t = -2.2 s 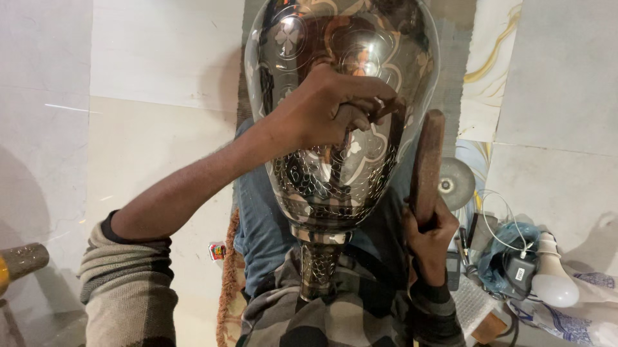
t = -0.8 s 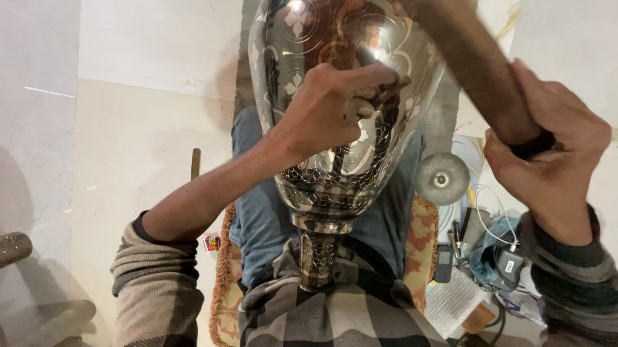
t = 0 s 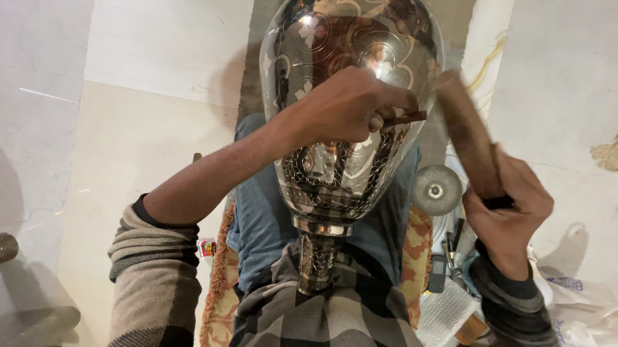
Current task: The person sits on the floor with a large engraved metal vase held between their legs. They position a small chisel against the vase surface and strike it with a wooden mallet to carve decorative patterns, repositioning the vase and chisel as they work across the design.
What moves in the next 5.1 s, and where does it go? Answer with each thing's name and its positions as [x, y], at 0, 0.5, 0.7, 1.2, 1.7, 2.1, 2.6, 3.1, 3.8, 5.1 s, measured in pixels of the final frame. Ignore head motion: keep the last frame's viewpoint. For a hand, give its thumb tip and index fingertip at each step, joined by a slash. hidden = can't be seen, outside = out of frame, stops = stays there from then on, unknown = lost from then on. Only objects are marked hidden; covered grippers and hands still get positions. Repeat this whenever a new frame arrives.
small metal chisel: [404, 119] [378, 100] [370, 98] [353, 104] [348, 111] [344, 105] [388, 120] [395, 130] [393, 151] [382, 187]
wooden stick mallet: [473, 149] [480, 86] [464, 77] [420, 63] [403, 74] [436, 118] [432, 162] [455, 175] [475, 208] [407, 255]
left hand: [376, 116]/[415, 110] [349, 120]/[380, 82] [349, 126]/[373, 84] [335, 115]/[353, 90] [335, 123]/[343, 98] [349, 116]/[353, 89] [359, 129]/[396, 108] [367, 129]/[413, 119] [367, 144]/[412, 148] [363, 166]/[379, 188]
right hand: [470, 188]/[493, 147] [493, 141]/[497, 77] [481, 123]/[468, 55] [473, 100]/[434, 35] [460, 116]/[406, 47] [419, 158]/[448, 97] [417, 198]/[443, 155] [455, 196]/[474, 167] [420, 229]/[446, 206] [383, 246]/[418, 243]

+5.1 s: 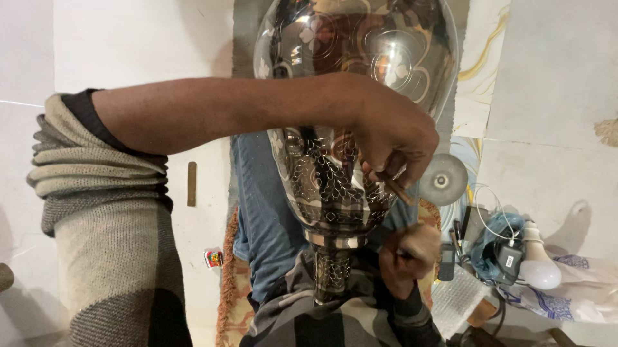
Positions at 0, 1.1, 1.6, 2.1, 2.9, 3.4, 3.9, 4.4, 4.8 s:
small metal chisel: [396, 189] [396, 185] [430, 156] [410, 171] [401, 180] [404, 169] [406, 152] [384, 112] [377, 110]
wooden stick mallet: [417, 246] [418, 230] [414, 220] [419, 209] [421, 228] [434, 209] [453, 198] [468, 100] [435, 95]
left hand: [374, 168]/[392, 190] [382, 184]/[388, 188] [388, 149]/[417, 160] [381, 154]/[418, 171] [379, 171]/[407, 190] [381, 155]/[410, 172] [374, 137]/[417, 146] [356, 122]/[389, 99] [356, 123]/[386, 97]
right hand: [392, 238]/[428, 233] [403, 232]/[431, 227] [377, 240]/[393, 224] [384, 226]/[398, 221] [398, 222]/[410, 227] [398, 213]/[411, 214] [428, 207]/[442, 205] [473, 155]/[481, 139] [453, 143]/[465, 124]

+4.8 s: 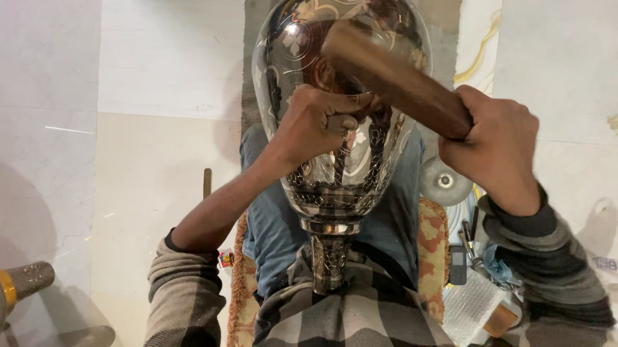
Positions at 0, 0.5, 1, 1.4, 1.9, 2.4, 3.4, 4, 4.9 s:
small metal chisel: [363, 111] [367, 108] [343, 102] [347, 112] [349, 112] [346, 114] [379, 118] [388, 114] [397, 153]
wooden stick mallet: [415, 93] [449, 81] [430, 108] [405, 102] [387, 73] [419, 52] [426, 120] [489, 121] [420, 193]
left hand: [345, 123]/[369, 98] [339, 120]/[361, 97] [349, 114]/[353, 87] [342, 120]/[344, 95] [340, 122]/[350, 100] [336, 125]/[345, 101] [357, 122]/[394, 112] [352, 123]/[391, 103] [373, 146]/[396, 156]
right hand: [437, 137]/[445, 118] [434, 137]/[447, 127] [399, 154]/[406, 145] [422, 142]/[434, 117] [433, 100]/[431, 63] [438, 103]/[427, 69] [436, 156]/[448, 142] [450, 170]/[460, 163] [394, 209]/[405, 212]

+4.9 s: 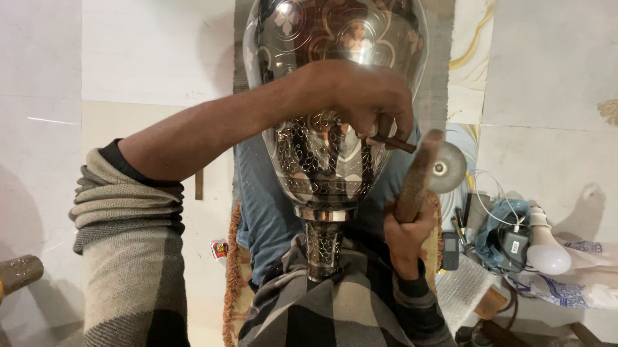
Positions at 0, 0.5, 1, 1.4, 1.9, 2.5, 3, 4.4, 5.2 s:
small metal chisel: [394, 144] [389, 152] [403, 123] [393, 132] [391, 119] [386, 100] [386, 94] [344, 117] [345, 119]
wooden stick mallet: [415, 185] [442, 219] [437, 189] [436, 194] [490, 169] [505, 107] [451, 123] [364, 79] [414, 92]
left hand: [370, 136]/[393, 147] [363, 146]/[383, 157] [384, 121]/[417, 118] [372, 123]/[401, 135] [366, 112]/[404, 111] [358, 108]/[390, 97] [355, 109]/[379, 98] [340, 116]/[344, 102] [345, 117]/[350, 107]
right hand: [390, 201]/[401, 204] [397, 202]/[405, 205] [393, 205]/[407, 202] [396, 206]/[406, 206] [424, 184]/[433, 186] [444, 144]/[456, 140] [451, 165]/[462, 153] [413, 113]/[416, 74] [427, 111]/[427, 81]

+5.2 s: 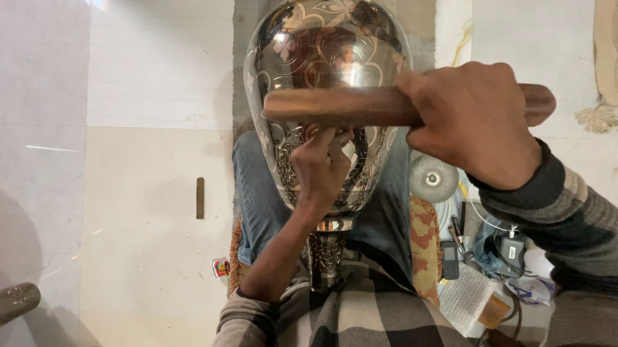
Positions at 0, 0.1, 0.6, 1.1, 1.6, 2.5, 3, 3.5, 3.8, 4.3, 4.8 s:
small metal chisel: [340, 133] [349, 122] [351, 120] [353, 118] [352, 123] [353, 111] [354, 112] [358, 106] [358, 101] [358, 103] [356, 110]
wooden stick mallet: [401, 106] [374, 75] [405, 65] [410, 50] [400, 101] [449, 228] [464, 261] [424, 268] [427, 254] [438, 163] [436, 124]
left hand: [339, 131]/[344, 121] [342, 127]/[350, 106] [340, 136]/[353, 107] [341, 126]/[356, 104] [339, 134]/[349, 111] [334, 122]/[366, 104] [338, 122]/[363, 101] [340, 121]/[365, 102] [345, 118]/[365, 94] [338, 116]/[363, 92] [332, 117]/[355, 111]
right hand: [414, 122]/[411, 95] [413, 112]/[416, 89] [422, 120]/[428, 96] [412, 96]/[423, 78] [430, 119]/[426, 98] [434, 238]/[450, 235] [440, 273]/[446, 269] [411, 287]/[414, 284] [419, 274]/[414, 274] [419, 190]/[425, 177] [429, 163]/[434, 116]

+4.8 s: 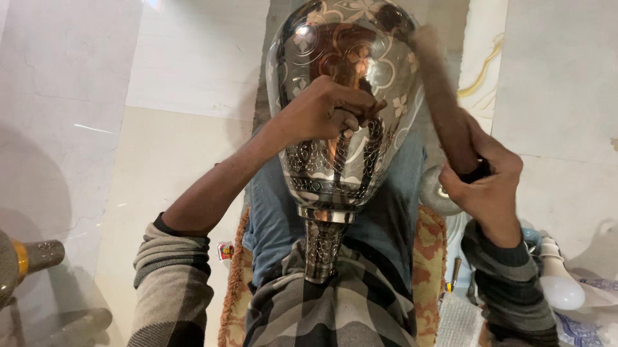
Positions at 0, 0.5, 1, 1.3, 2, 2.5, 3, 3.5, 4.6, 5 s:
small metal chisel: [373, 110] [355, 118] [367, 114] [377, 123] [383, 132] [380, 122] [384, 98] [393, 136] [390, 155] [378, 168]
wooden stick mallet: [452, 130] [422, 120] [446, 124] [437, 154] [462, 188] [475, 155] [424, 214] [415, 198] [460, 242] [432, 232]
left hand: [349, 115]/[372, 111] [332, 122]/[351, 114] [339, 121]/[367, 105] [358, 123]/[380, 119] [362, 133]/[394, 127] [350, 126]/[384, 116] [368, 103]/[395, 93] [369, 129]/[403, 137] [368, 151]/[393, 163] [369, 143]/[369, 170]
right hand: [442, 169]/[450, 123] [449, 149]/[450, 93] [436, 166]/[455, 117] [445, 184]/[465, 146] [429, 220]/[454, 195] [446, 204]/[460, 161] [402, 238]/[425, 204] [392, 220]/[404, 215] [415, 215]/[436, 213] [425, 202]/[429, 209]

